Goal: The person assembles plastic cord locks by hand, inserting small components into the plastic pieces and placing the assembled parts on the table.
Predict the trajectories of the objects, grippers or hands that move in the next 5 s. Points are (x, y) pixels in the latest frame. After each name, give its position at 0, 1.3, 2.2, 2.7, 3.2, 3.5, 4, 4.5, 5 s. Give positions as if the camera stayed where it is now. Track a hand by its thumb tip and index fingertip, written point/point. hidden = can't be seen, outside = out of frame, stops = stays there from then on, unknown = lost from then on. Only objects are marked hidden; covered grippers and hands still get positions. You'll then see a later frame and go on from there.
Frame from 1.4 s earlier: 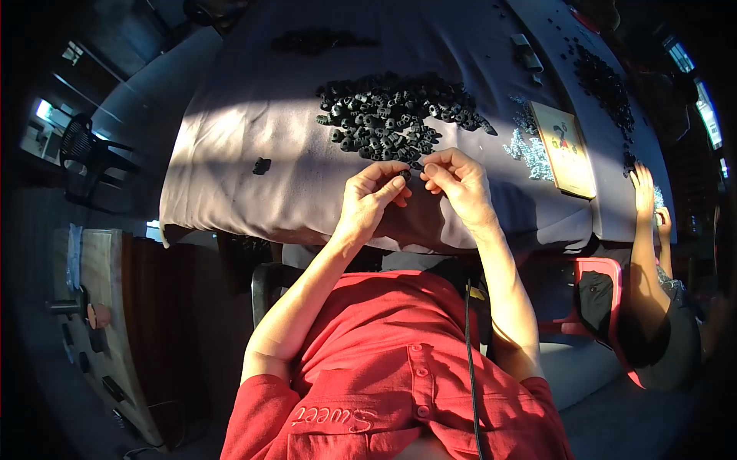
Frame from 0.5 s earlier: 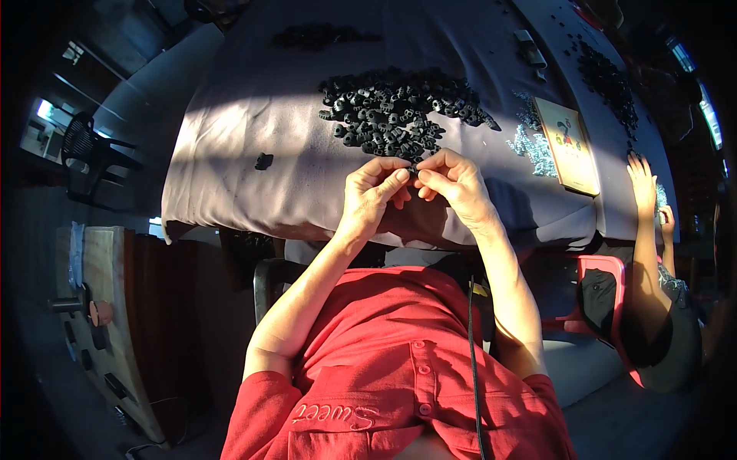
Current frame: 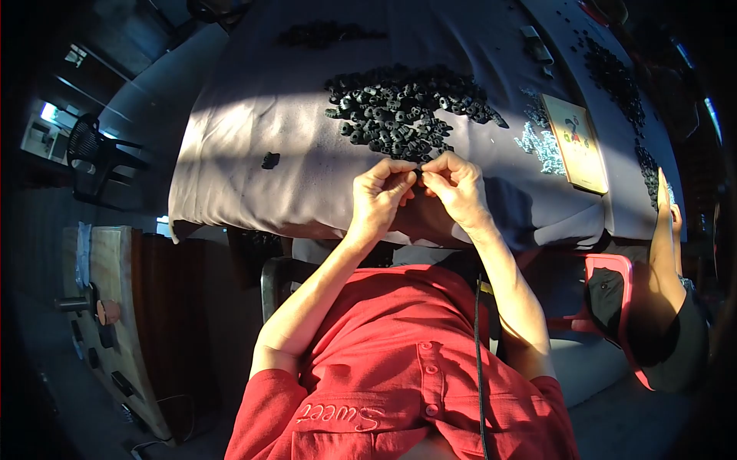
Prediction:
black plastic cord lock body: (418, 174) (408, 167) (413, 172) (411, 173) (337, 170) (294, 170) hidden hidden hidden
left hand: (413, 175)/(414, 167) (403, 167)/(405, 158) (403, 167)/(406, 150) (404, 166)/(403, 154) (414, 171)/(413, 170) (311, 162)/(305, 151) (268, 162)/(266, 147) (469, 150)/(477, 143) (496, 150)/(495, 160)
right hand: (424, 172)/(425, 173) (416, 173)/(414, 170) (403, 187)/(406, 163) (405, 188)/(406, 166) (520, 140)/(519, 138) (519, 142)/(521, 139) (513, 144)/(512, 144) (505, 148)/(506, 150) (504, 144)/(505, 150)

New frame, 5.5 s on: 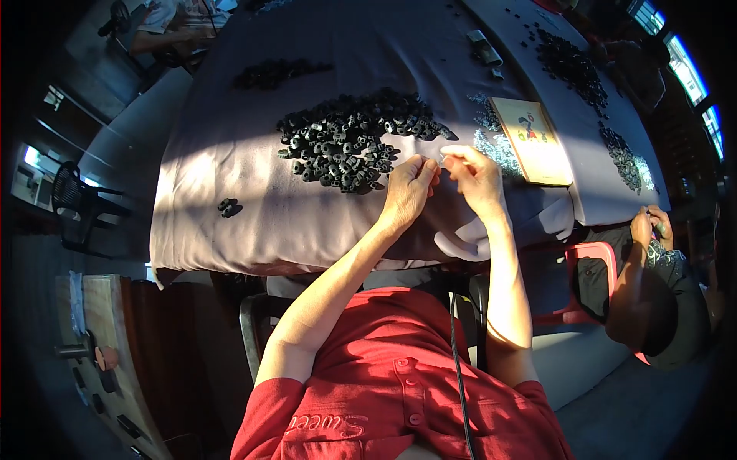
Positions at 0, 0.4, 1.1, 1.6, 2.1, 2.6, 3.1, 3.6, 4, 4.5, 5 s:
small black plastic plunger: hidden hidden hidden hidden hidden hidden hidden hidden hidden (404, 177) (363, 205)
small metal spring: (442, 160) (440, 160) hidden hidden (371, 191) (361, 196) (353, 211) hidden hidden hidden hidden
left hand: (433, 160)/(436, 176) (425, 161)/(429, 169) (435, 139)/(443, 134) (431, 139)/(436, 132) (355, 207)/(357, 193) (343, 201)/(345, 183) (342, 201)/(344, 197) (345, 204)/(347, 202) (338, 200)/(340, 200) (344, 201)/(347, 199) (346, 201)/(348, 197)
right hand: (448, 162)/(447, 155) (444, 162)/(445, 164) (457, 153)/(453, 170) (452, 158)/(449, 168) (380, 190)/(377, 185) (371, 202)/(371, 196) (365, 211)/(362, 208) (376, 204)/(380, 194) (395, 171)/(397, 165) (404, 168)/(408, 166) (368, 207)/(370, 204)

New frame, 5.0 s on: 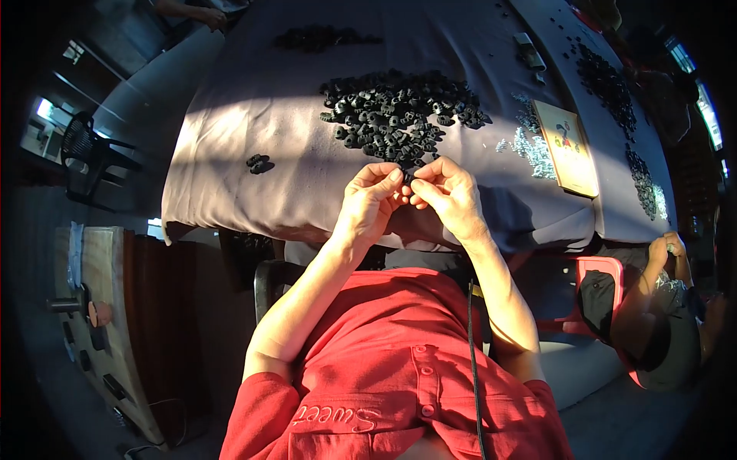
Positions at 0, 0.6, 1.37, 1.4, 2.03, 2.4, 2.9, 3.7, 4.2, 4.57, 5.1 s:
left hand: (394, 172)/(396, 169) (396, 176)/(400, 169) (398, 176)/(399, 169) (398, 176)/(399, 169) (403, 184)/(403, 173) (402, 183)/(403, 172) (395, 175)/(397, 163) (399, 183)/(398, 163) (404, 183)/(413, 168) (400, 180)/(404, 169) (361, 161)/(359, 151)
right hand: (416, 182)/(418, 179) (416, 185)/(419, 186) (416, 184)/(419, 186) (416, 184)/(419, 185) (417, 185)/(420, 186) (416, 188)/(418, 189) (412, 186)/(414, 183) (406, 202)/(408, 176) (401, 201)/(403, 180) (420, 192)/(421, 173) (500, 152)/(499, 148)

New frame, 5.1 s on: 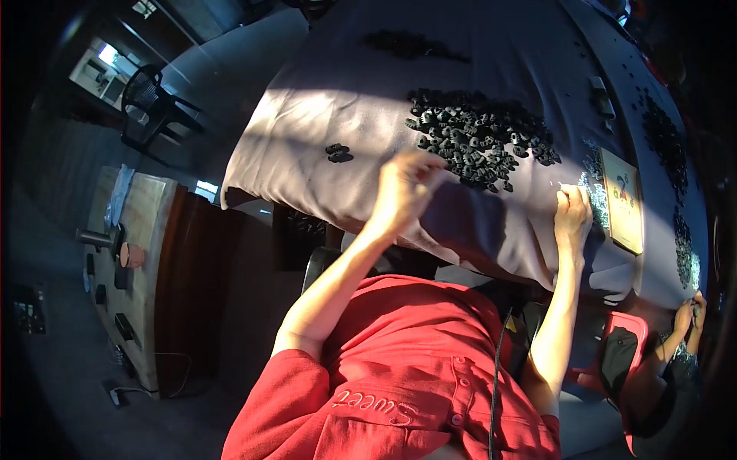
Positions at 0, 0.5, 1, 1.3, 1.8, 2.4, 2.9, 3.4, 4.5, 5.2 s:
small metal spring: hidden (565, 187) (560, 186) (548, 188) (525, 193) (491, 200) (480, 207) hidden hidden hidden
left hand: (442, 174)/(442, 164) (351, 147)/(353, 137) (393, 154)/(398, 143) (506, 167)/(508, 164) (523, 153)/(528, 143) (468, 192)/(472, 184) (472, 196)/(470, 193) (473, 199)/(474, 197) (461, 188)/(466, 186) (464, 190)/(468, 187)
right hand: (565, 193)/(564, 189) (571, 198)/(571, 190) (563, 193)/(564, 193) (557, 192)/(560, 192) (553, 190)/(555, 187) (500, 202)/(499, 198) (486, 208)/(490, 209) (484, 216)/(492, 215) (508, 201)/(521, 196) (505, 187)/(510, 184)

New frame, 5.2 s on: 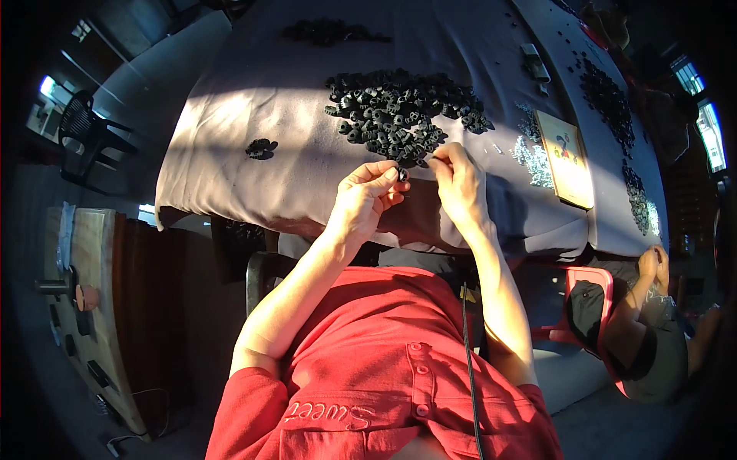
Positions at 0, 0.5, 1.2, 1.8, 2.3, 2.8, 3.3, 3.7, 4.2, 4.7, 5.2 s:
black plastic cord lock body: (401, 175) (402, 176) (403, 177) (402, 179) (399, 176) (413, 193) (410, 189) (410, 187) (406, 189) (266, 129) hidden
small black plastic plunger: (427, 160) (408, 179) hidden hidden hidden hidden hidden hidden hidden hidden hidden
left hand: (390, 170)/(395, 166) (390, 171)/(394, 168) (393, 172)/(397, 162) (395, 176)/(396, 165) (389, 173)/(391, 161) (404, 184)/(399, 163) (404, 183)/(408, 168) (403, 182)/(404, 165) (401, 178)/(403, 178) (272, 130)/(265, 122) (270, 144)/(269, 126)
right hand: (435, 160)/(440, 157) (415, 182)/(413, 173) (411, 181)/(410, 189) (410, 178)/(412, 185) (404, 185)/(411, 190) (399, 207)/(399, 178) (396, 205)/(401, 178) (398, 202)/(406, 179) (505, 146)/(504, 144) (502, 153)/(501, 150) (559, 153)/(555, 152)

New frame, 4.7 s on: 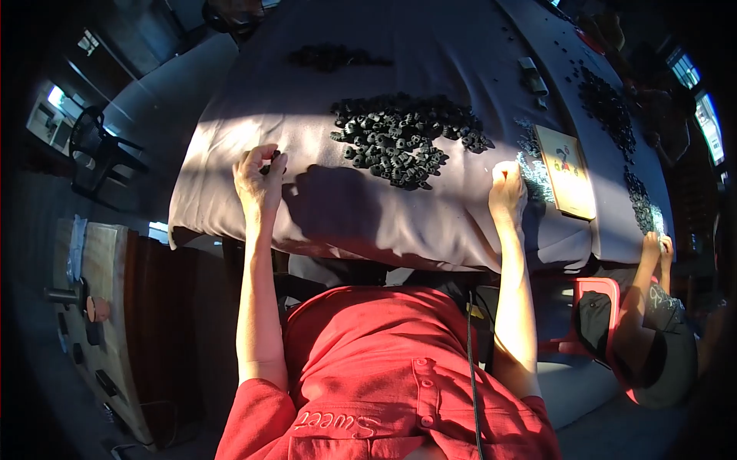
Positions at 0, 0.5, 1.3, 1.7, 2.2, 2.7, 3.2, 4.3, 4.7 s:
black plastic cord lock body: hidden hidden hidden (385, 179) (401, 193) (401, 197) (406, 200) (400, 196) (402, 194)
small metal spring: hidden hidden (443, 179) (433, 183) (407, 196) hidden hidden hidden hidden
left hand: (281, 157)/(274, 148) (279, 169)/(278, 152) (355, 162)/(354, 156) (380, 178)/(386, 173) (394, 190)/(397, 183) (395, 191)/(397, 190) (397, 195)/(398, 196) (390, 190)/(393, 190) (392, 191)/(397, 182)
right hand: (501, 170)/(500, 168) (555, 168)/(551, 167) (450, 181)/(452, 179) (442, 184)/(443, 181) (416, 199)/(416, 194) (408, 207)/(412, 200) (409, 208)/(416, 198) (426, 172)/(435, 166) (442, 173)/(439, 177)

